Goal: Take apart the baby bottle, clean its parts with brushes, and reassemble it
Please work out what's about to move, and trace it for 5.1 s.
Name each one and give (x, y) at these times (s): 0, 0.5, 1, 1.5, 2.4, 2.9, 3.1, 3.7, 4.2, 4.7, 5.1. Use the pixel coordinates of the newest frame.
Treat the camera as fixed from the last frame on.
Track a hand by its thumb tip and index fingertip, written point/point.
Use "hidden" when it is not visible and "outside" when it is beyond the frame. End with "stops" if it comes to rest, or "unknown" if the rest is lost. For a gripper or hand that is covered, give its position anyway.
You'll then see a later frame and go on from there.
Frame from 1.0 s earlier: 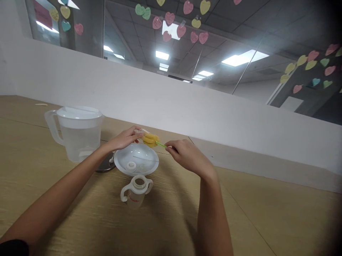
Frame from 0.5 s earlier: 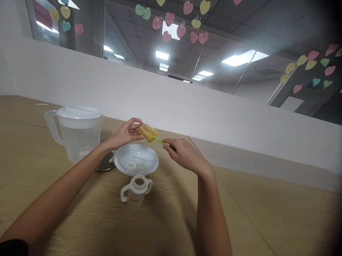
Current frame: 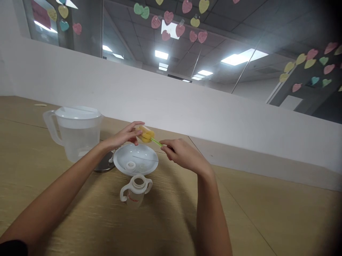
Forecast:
yellow sponge brush with green handle: (151, 138) (150, 140) (150, 138) (150, 139) (155, 143) (153, 147) (151, 149) (155, 147) (155, 146) (157, 146) (157, 142)
clear dome bottle cap: (143, 132) (137, 130) hidden hidden hidden hidden hidden (108, 150) stops
clear silicone nipple: hidden hidden hidden hidden (144, 145) (138, 134) (142, 137) (104, 155) (104, 159) stops
white screw collar ring: (131, 165) (131, 165) (131, 165) (131, 165) (131, 165) (131, 165) (131, 165) (131, 165) (131, 165) (140, 149) (141, 132)
left hand: (142, 131)/(144, 128) (137, 131)/(139, 125) (111, 145)/(115, 143) (115, 145)/(118, 142) (144, 146)/(144, 145) (139, 134)/(135, 134) (143, 136)/(139, 137) (105, 151)/(108, 149) (119, 153)/(121, 150) (140, 155)/(139, 153) (144, 134)/(141, 129)
right hand: (165, 147)/(166, 157) (164, 147)/(162, 155) (165, 146)/(160, 150) (165, 146)/(162, 154) (168, 149)/(168, 157) (169, 152)/(173, 161) (166, 153)/(169, 162) (168, 152)/(170, 160) (169, 152)/(170, 160) (169, 151)/(168, 158) (171, 147)/(169, 156)

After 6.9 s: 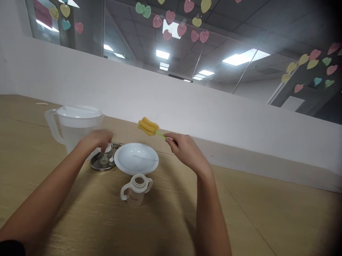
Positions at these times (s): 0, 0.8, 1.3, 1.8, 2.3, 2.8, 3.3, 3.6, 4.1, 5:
yellow sponge brush with green handle: hidden hidden hidden hidden (153, 140) (150, 140) (152, 140) hidden (163, 152) (164, 172)
white screw collar ring: (107, 148) (104, 160) stops
clear baby bottle with white handles: (137, 191) (137, 191) (136, 192) (134, 159) (133, 132) (136, 135) (135, 135) (128, 132) (143, 151) (145, 193)
left hand: (103, 151)/(108, 146) (110, 158)/(112, 155) (136, 200)/(143, 183) unknown
right hand: (169, 139)/(163, 143) (169, 139)/(164, 147) (170, 139)/(166, 147) (163, 136)/(156, 135) (165, 144)/(160, 149) (156, 145)/(152, 142) (159, 138)/(156, 140) (176, 136)/(172, 137) (170, 146)/(168, 144) (163, 169)/(162, 169)

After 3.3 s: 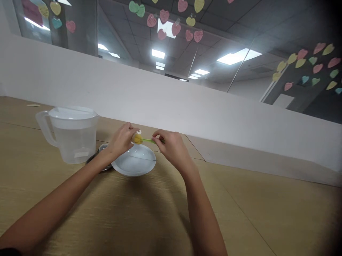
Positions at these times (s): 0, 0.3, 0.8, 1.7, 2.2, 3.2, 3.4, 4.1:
yellow sponge brush with green handle: (143, 139) hidden (158, 151) (160, 171) stops
clear baby bottle with white handles: (131, 135) (125, 133) (140, 151) (142, 193) stops
thin wire straw brush: (142, 158) (142, 158) (142, 158) (142, 158) (139, 163) (138, 164) (140, 160) (157, 142)
weighted straw with round disc: (108, 158) (108, 158) (108, 158) (108, 158) (108, 158) (119, 140) (124, 140) (131, 146)
left hand: (130, 139)/(140, 132) (128, 139)/(138, 139) (146, 156)/(148, 131) (136, 163)/(143, 156) (115, 150)/(113, 152) (118, 138)/(120, 136) (125, 138)/(125, 138) (137, 145)/(138, 145)
right hand: (155, 138)/(152, 139) (172, 135)/(169, 136) (167, 145)/(165, 143) (160, 169)/(160, 168) (154, 170)/(155, 163) (148, 180)/(144, 173) (150, 177)/(148, 171) (190, 137)/(181, 136)

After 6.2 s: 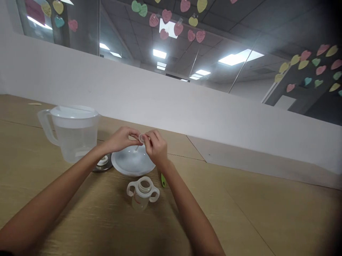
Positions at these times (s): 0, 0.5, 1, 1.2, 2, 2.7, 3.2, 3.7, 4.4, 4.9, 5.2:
clear silicone nipple: (102, 159) (102, 159) (102, 159) (102, 159) (102, 159) (102, 159) (102, 159) (102, 159) (102, 159) (110, 144) (115, 134)
white screw collar ring: (103, 161) (103, 161) (103, 161) (103, 161) (103, 161) (103, 161) (103, 161) (103, 161) (103, 161) (111, 147) (116, 138)
thin wire straw brush: (143, 139) (158, 135) (166, 140) (178, 132) (148, 146) (145, 157) hidden hidden (130, 162) stops
weighted straw with round disc: (140, 142) (148, 142) (142, 146) (139, 147) (138, 160) (138, 145) (153, 157) (153, 166) (144, 185) stops
left hand: (142, 143)/(143, 142) (147, 145)/(146, 143) (142, 145)/(141, 145) (139, 146)/(139, 147) (133, 164)/(136, 166) (140, 145)/(141, 145) (152, 163)/(155, 166) (155, 165)/(156, 169) (120, 154)/(118, 155) unknown
right hand: (145, 135)/(143, 139) (172, 126)/(167, 132) (192, 134)/(182, 137) (209, 125)/(199, 128) (156, 137)/(152, 137) (159, 147)/(156, 148) (148, 154)/(146, 153) (153, 159)/(149, 157) (138, 180)/(138, 167) (140, 176)/(140, 162) (139, 161)/(140, 144)

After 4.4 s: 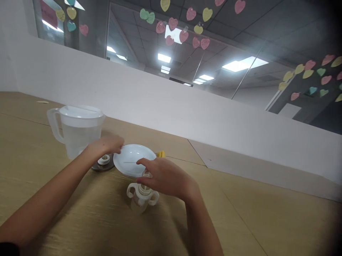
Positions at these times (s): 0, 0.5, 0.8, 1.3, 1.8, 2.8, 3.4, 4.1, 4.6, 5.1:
clear silicone nipple: (104, 158) (112, 144) (118, 135) (149, 141) (152, 136) (154, 154) (150, 173) (145, 177) stops
white screw collar ring: (104, 161) (114, 147) (120, 139) (154, 143) (157, 140) (163, 156) (148, 181) (143, 185) stops
right hand: (139, 181)/(139, 169) (141, 177)/(141, 163) (140, 162)/(142, 146) (144, 147)/(147, 126) (148, 143)/(149, 126) (148, 162)/(149, 157) (149, 184)/(142, 177) (148, 179)/(140, 176) (136, 176)/(141, 174) (135, 171)/(138, 171)

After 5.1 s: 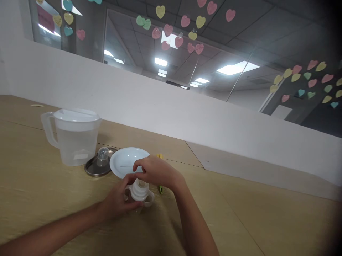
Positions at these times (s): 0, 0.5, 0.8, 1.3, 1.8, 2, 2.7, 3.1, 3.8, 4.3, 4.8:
clear dome bottle cap: (103, 156) (103, 156) (103, 156) (103, 156) (103, 156) (103, 156) (103, 156) (103, 156) (103, 153) (106, 143) (135, 161)
left hand: (140, 201)/(140, 179) (140, 201)/(139, 179) (140, 201)/(140, 179) (139, 201)/(139, 180) (138, 200)/(139, 176) (138, 202)/(140, 178) (139, 201)/(137, 176) (139, 201)/(134, 171) (108, 159)/(110, 150) (108, 151)/(108, 141) (127, 183)/(121, 163)
right hand: (132, 175)/(135, 174) (132, 177)/(135, 176) (135, 179)/(133, 171) (135, 179)/(134, 172) (137, 196)/(127, 169) (134, 195)/(128, 170) (138, 189)/(130, 167) (135, 189)/(130, 177) (128, 184)/(134, 163) (131, 168)/(135, 151) (129, 172)/(130, 154)

